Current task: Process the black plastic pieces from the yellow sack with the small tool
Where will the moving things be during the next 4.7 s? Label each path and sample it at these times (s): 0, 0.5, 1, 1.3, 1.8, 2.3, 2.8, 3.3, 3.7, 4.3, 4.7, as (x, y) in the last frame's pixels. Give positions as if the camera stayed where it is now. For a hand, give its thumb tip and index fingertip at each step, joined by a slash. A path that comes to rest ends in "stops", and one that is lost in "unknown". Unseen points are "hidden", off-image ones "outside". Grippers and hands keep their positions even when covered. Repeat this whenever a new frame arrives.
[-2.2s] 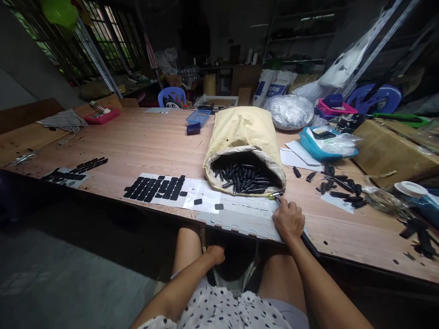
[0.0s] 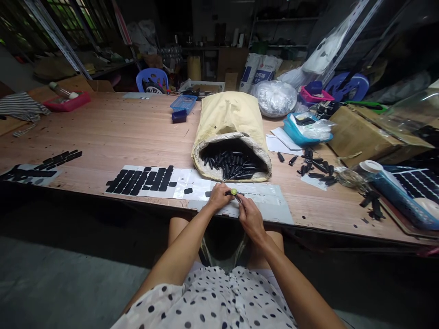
small tool with yellow-green head: (238, 196) (250, 192) (262, 184) (262, 185) (262, 184) (261, 185) (262, 185) (242, 195) (235, 197) (255, 190) (262, 183)
black plastic piece: (230, 194) (236, 195) (235, 194) (236, 247) hidden hidden hidden hidden hidden hidden hidden
left hand: (233, 196)/(235, 194) (234, 196)/(234, 194) (234, 196)/(233, 194) (233, 247)/(232, 244) (228, 243)/(227, 242) (226, 171)/(225, 173) (227, 198)/(228, 195) (230, 197)/(230, 193) stops
right hand: (242, 202)/(235, 193) (254, 199)/(248, 190) (265, 191)/(262, 184) (264, 191)/(262, 184) (264, 191)/(262, 184) (263, 191)/(263, 184) (264, 191)/(262, 184) (247, 200)/(241, 192) (240, 202)/(233, 194) (258, 196)/(252, 187) (264, 189)/(264, 183)

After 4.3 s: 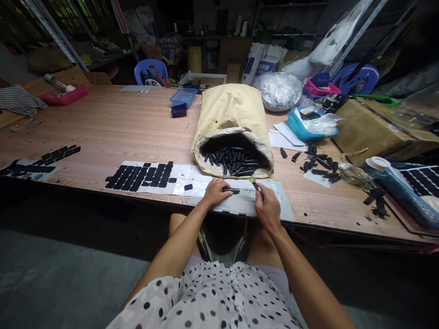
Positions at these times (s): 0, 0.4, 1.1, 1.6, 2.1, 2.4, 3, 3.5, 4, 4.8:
small tool with yellow-green head: (256, 186) (263, 180) (262, 179) (262, 180) (261, 179) (262, 180) (255, 184) (238, 191) (247, 191) (262, 182)
black plastic piece: hidden hidden hidden hidden (220, 169) (229, 190) (231, 191) (229, 189) (232, 190) (235, 206)
left hand: (231, 193)/(230, 190) (229, 191)/(230, 189) (216, 236)/(218, 231) (230, 181)/(231, 182) (222, 174)/(222, 173) (229, 194)/(231, 191) (230, 193)/(231, 190) (231, 192)/(233, 189) (231, 192)/(232, 189) (234, 210)/(235, 207)
right hand: (258, 193)/(253, 184) (265, 185)/(265, 180) (264, 185)/(265, 180) (264, 185)/(264, 180) (262, 185)/(264, 179) (263, 185)/(264, 179) (257, 190)/(252, 182) (242, 197)/(235, 188) (251, 196)/(244, 187) (264, 187)/(264, 181)

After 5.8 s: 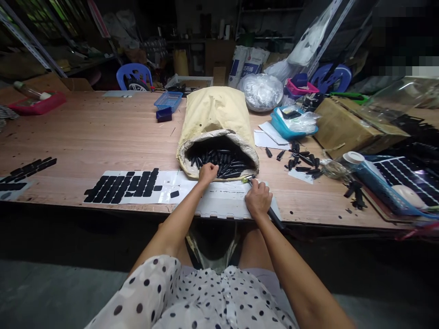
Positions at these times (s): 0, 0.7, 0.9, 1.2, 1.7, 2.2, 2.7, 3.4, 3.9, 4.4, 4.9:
small tool with yellow-green head: (250, 183) (251, 182) (252, 182) (243, 186) (227, 197) (236, 194) (251, 182) stops
left hand: (218, 167)/(216, 172) (221, 197)/(222, 194) (222, 198)/(223, 193) (222, 197)/(223, 193) (223, 196)/(224, 194) (222, 196)/(225, 193) (223, 197)/(223, 194) (214, 243)/(218, 241) (223, 206)/(225, 205) (220, 170)/(221, 168) (219, 195)/(220, 192)
right hand: (252, 188)/(252, 181) (252, 187)/(252, 181) (254, 187)/(253, 181) (244, 192)/(241, 183) (231, 201)/(225, 193) (239, 200)/(233, 191) (253, 187)/(251, 182) stops

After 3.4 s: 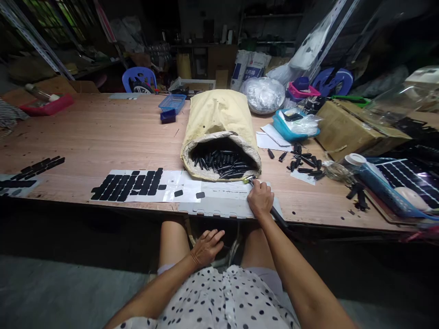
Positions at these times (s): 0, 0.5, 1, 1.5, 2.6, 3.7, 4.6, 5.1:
small tool with yellow-green head: (251, 183) (251, 182) (250, 183) (252, 183) (235, 194) (255, 181) stops
black plastic piece: hidden hidden hidden (222, 193) (224, 193) (226, 241) hidden hidden
black plastic piece: hidden hidden hidden hidden hidden hidden (235, 176) (222, 196)
left hand: (216, 243)/(221, 242) (226, 206)/(228, 205) (223, 170)/(224, 168) (222, 196)/(222, 192) (225, 196)/(225, 193) (224, 244)/(224, 240) (234, 180)/(233, 178) (222, 199)/(221, 195)
right hand: (254, 187)/(254, 182) (253, 187)/(252, 182) (253, 188)/(252, 182) (255, 188)/(252, 182) (239, 199)/(233, 191) (256, 185)/(256, 182) stops

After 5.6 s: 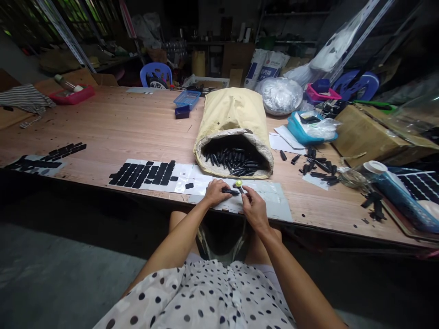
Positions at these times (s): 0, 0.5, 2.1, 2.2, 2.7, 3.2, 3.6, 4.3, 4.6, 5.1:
small tool with yellow-green head: (242, 189) (244, 191) (262, 180) (261, 180) (260, 181) (261, 181) (253, 186) (243, 192) (261, 184) (264, 183)
black plastic piece: hidden hidden hidden hidden (232, 171) (232, 191) (233, 191) (232, 190) (233, 191) (244, 221)
right hand: (244, 194)/(239, 187) (246, 197)/(240, 189) (264, 184)/(264, 180) (264, 185)/(264, 180) (262, 184)/(263, 180) (263, 185)/(263, 180) (253, 190)/(250, 183) (244, 197)/(239, 190) (261, 189)/(258, 183) (266, 187)/(265, 182)

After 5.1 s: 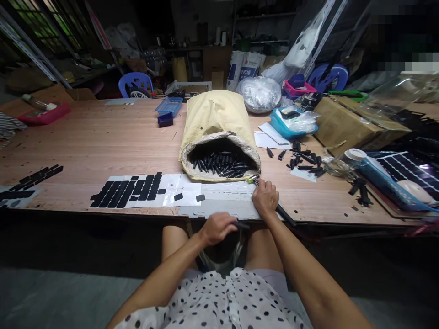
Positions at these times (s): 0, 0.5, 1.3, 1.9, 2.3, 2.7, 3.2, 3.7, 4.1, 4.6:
small tool with yellow-green head: (256, 183) (256, 183) (254, 182) (255, 182) (257, 184) (234, 192) (242, 194) (256, 180) stops
black plastic piece: hidden hidden hidden (226, 194) (226, 195) (227, 193) (228, 195) (227, 194) (236, 248) hidden
left hand: (234, 225)/(235, 223) (225, 239)/(228, 235) (205, 170)/(203, 165) (225, 197)/(230, 189) (227, 197)/(226, 194) (228, 198)/(226, 195) (228, 198)/(227, 195) (229, 196)/(228, 194) (235, 247)/(235, 243) unknown
right hand: (258, 186)/(257, 181) (258, 186)/(257, 181) (257, 186)/(257, 182) (257, 186)/(257, 181) (258, 187)/(255, 182) (235, 197)/(229, 191) (245, 197)/(240, 192) (258, 184)/(257, 179) stops

